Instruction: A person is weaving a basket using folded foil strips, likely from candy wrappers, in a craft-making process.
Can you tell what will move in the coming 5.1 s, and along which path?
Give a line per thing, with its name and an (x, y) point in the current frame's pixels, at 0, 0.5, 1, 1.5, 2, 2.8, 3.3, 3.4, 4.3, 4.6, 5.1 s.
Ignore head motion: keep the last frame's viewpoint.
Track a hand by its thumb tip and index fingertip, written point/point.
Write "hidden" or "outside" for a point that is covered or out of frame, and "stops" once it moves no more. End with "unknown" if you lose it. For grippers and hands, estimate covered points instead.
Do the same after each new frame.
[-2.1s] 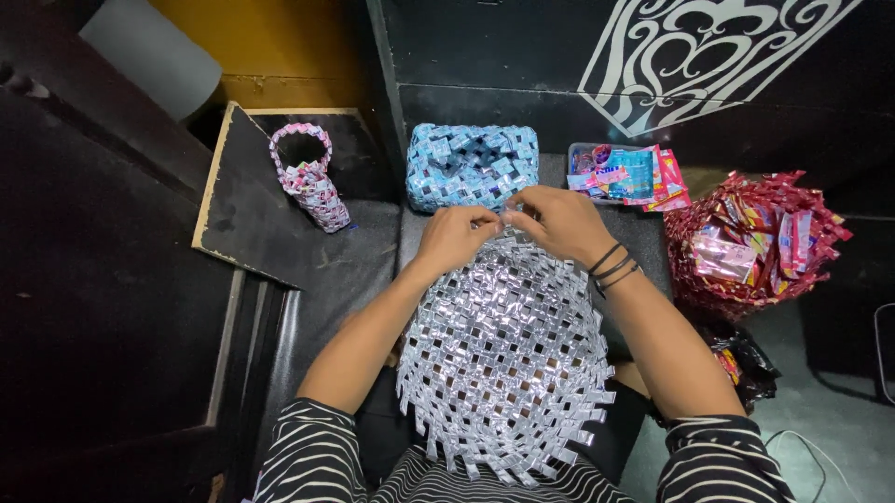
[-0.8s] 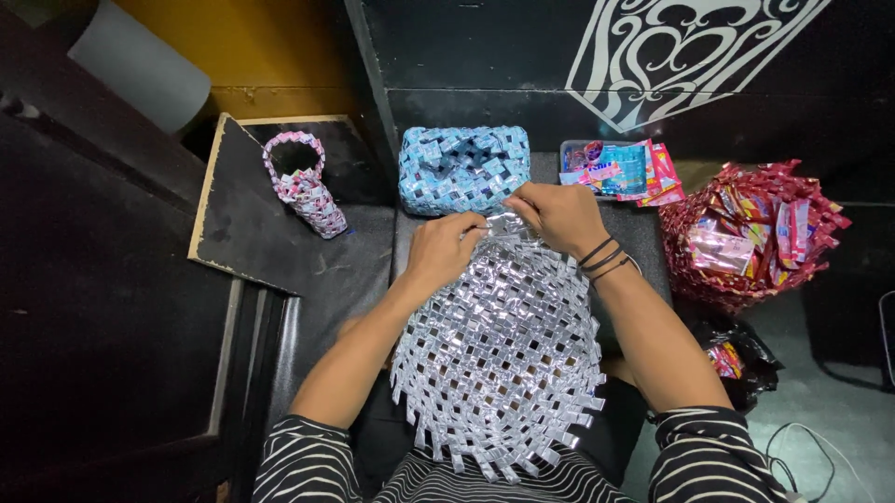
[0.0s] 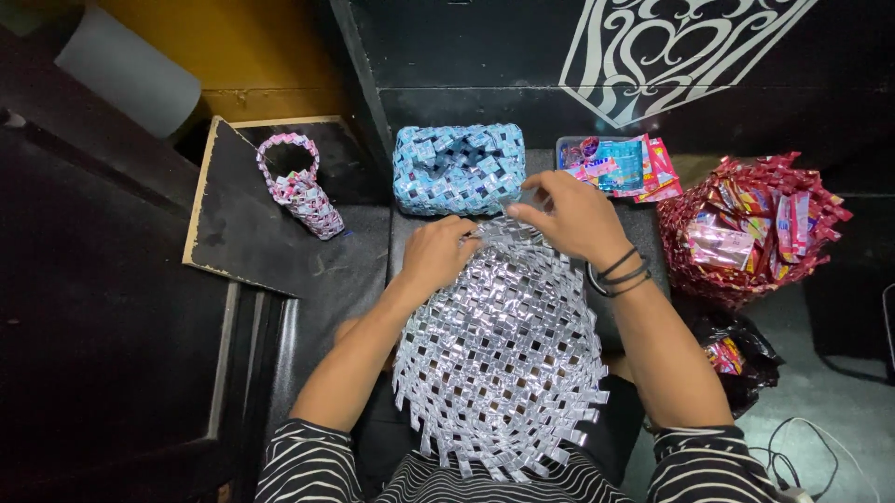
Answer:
silver woven foil basket: (499, 349) (498, 349) (499, 346) (482, 339) (481, 338) (487, 341) (511, 347) (509, 356) (503, 377) stops
small folded foil strip: hidden hidden hidden hidden hidden hidden hidden hidden (523, 236) (507, 242) (548, 232)
left hand: (471, 243)/(474, 235) (462, 246)/(457, 231) (431, 250)/(430, 245) (438, 244)/(431, 224) (444, 227)/(444, 228) (434, 243)/(441, 227) (424, 271)/(426, 257) (419, 281)/(419, 270) (468, 247)/(468, 241) (500, 237)/(501, 224) (446, 233)/(444, 219)
right hand: (513, 210)/(530, 190) (541, 249)/(545, 218) (546, 241)/(546, 226) (549, 243)/(548, 231) (547, 243)/(548, 229) (527, 231)/(524, 219) (538, 220)/(540, 208) (557, 220)/(558, 209) (532, 241)/(539, 241) (513, 245)/(513, 240) (545, 228)/(548, 217)

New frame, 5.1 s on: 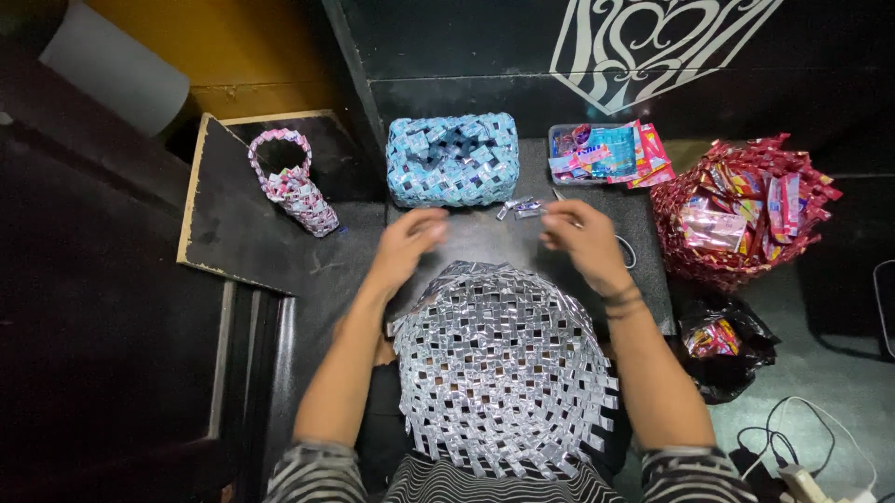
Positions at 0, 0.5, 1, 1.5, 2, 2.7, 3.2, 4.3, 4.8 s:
silver woven foil basket: (503, 369) (505, 357) (487, 303) (454, 303) (451, 314) (453, 313) (449, 315) (458, 229) (435, 196)
blue woven box: (452, 161) (452, 161) (452, 161) (452, 161) (452, 161) (439, 153) (448, 154) (602, 143) (613, 142)
small folded foil strip: (548, 224) (614, 323) (592, 280) (592, 246) (516, 151) hidden hidden hidden (600, 243)
left hand: (445, 227)/(443, 213) (399, 349)/(400, 328) (391, 318)/(386, 299) (356, 309)/(343, 290) (388, 311)/(352, 282) (373, 310)/(351, 280) (350, 316)/(343, 293) (346, 237)/(351, 227) (329, 226)/(329, 214)
right hand: (545, 220)/(547, 208) (617, 341)/(608, 329) (598, 294)/(593, 290) (602, 250)/(602, 236) (491, 150)/(497, 149) (485, 139)/(495, 156) (478, 180)/(481, 172) (629, 187)/(630, 143) (589, 250)/(598, 232)

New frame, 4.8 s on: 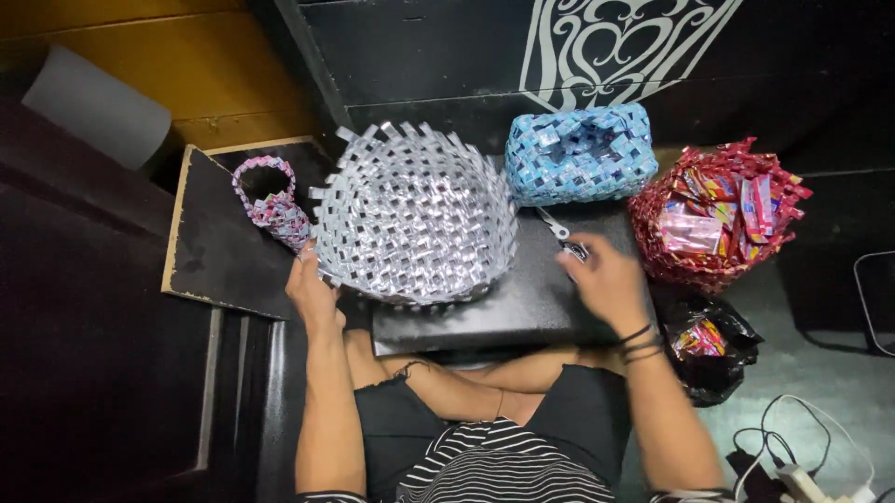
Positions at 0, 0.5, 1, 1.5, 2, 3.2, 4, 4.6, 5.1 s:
silver woven foil basket: (414, 215) (430, 201) stops
small folded foil strip: (575, 251) (547, 289) (510, 290) (507, 287) (507, 285) (507, 284) stops
left hand: (310, 251)/(311, 239) (352, 269)/(341, 250) (510, 305)/(504, 285) (511, 297)/(506, 285) (507, 299)/(504, 288) (507, 289)/(503, 286) stops
right hand: (564, 259)/(572, 241) (527, 279)/(527, 268) (519, 270)/(515, 254) (523, 269)/(508, 258) (512, 286)/(509, 274) (516, 284)/(514, 280) stops

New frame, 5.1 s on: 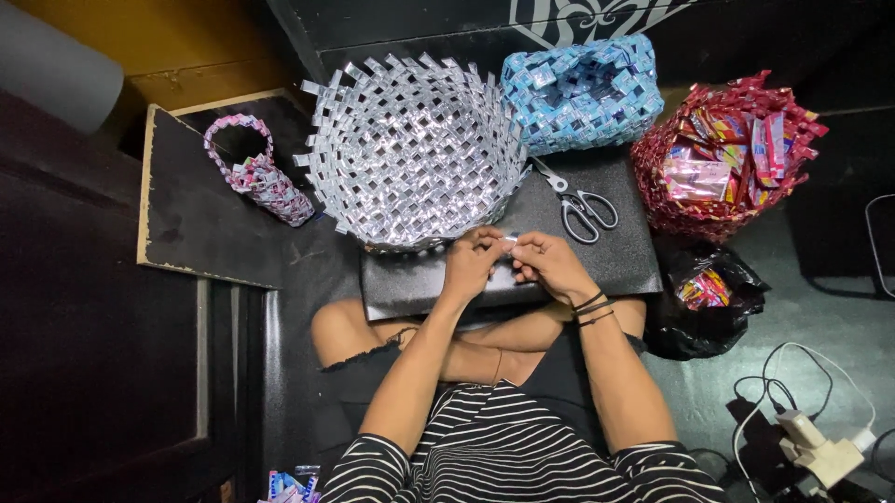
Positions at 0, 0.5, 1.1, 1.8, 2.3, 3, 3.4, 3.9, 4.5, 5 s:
small folded foil strip: (509, 240) (508, 243) (511, 241) (532, 226) (532, 232) (533, 234) (527, 237) stops
left hand: (509, 248)/(500, 241) (506, 249)/(497, 243) (507, 252)/(504, 245) (526, 231)/(524, 236) (529, 237)/(523, 241) (530, 240)/(523, 246) (527, 236)/(519, 251) (522, 228)/(514, 244) (533, 240)/(519, 245) (524, 236)/(517, 237)
right hand: (515, 250)/(513, 245) (509, 255)/(512, 253) (513, 250)/(515, 249) (535, 237)/(545, 227) (542, 236)/(555, 221) (538, 239)/(547, 217) (532, 244)/(540, 218) (525, 247)/(534, 219) (536, 238)/(551, 217) (535, 242)/(547, 221)

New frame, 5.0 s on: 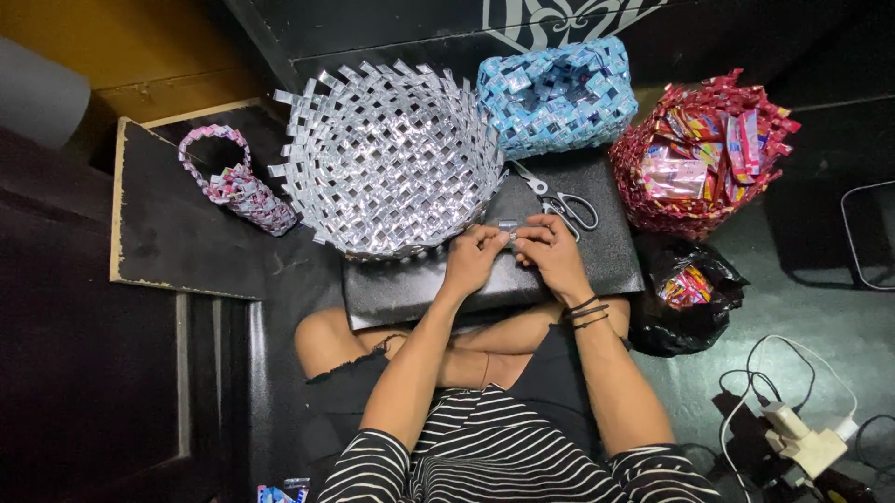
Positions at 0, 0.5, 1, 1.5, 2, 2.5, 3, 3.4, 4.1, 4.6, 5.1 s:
scissors: (552, 198) (552, 198) (552, 198) (552, 198) (552, 198) (552, 198) (552, 198) (555, 200) (563, 291) (522, 289) (522, 286)
right hand: (519, 243)/(530, 222) (516, 240)/(521, 229) (521, 240)/(518, 236) (518, 243)/(516, 245) (524, 241)/(524, 244) (520, 242)/(519, 240) (524, 243)/(521, 235) (567, 216)/(568, 204) (560, 301)/(552, 290) (513, 310)/(515, 290) (514, 306)/(514, 287)

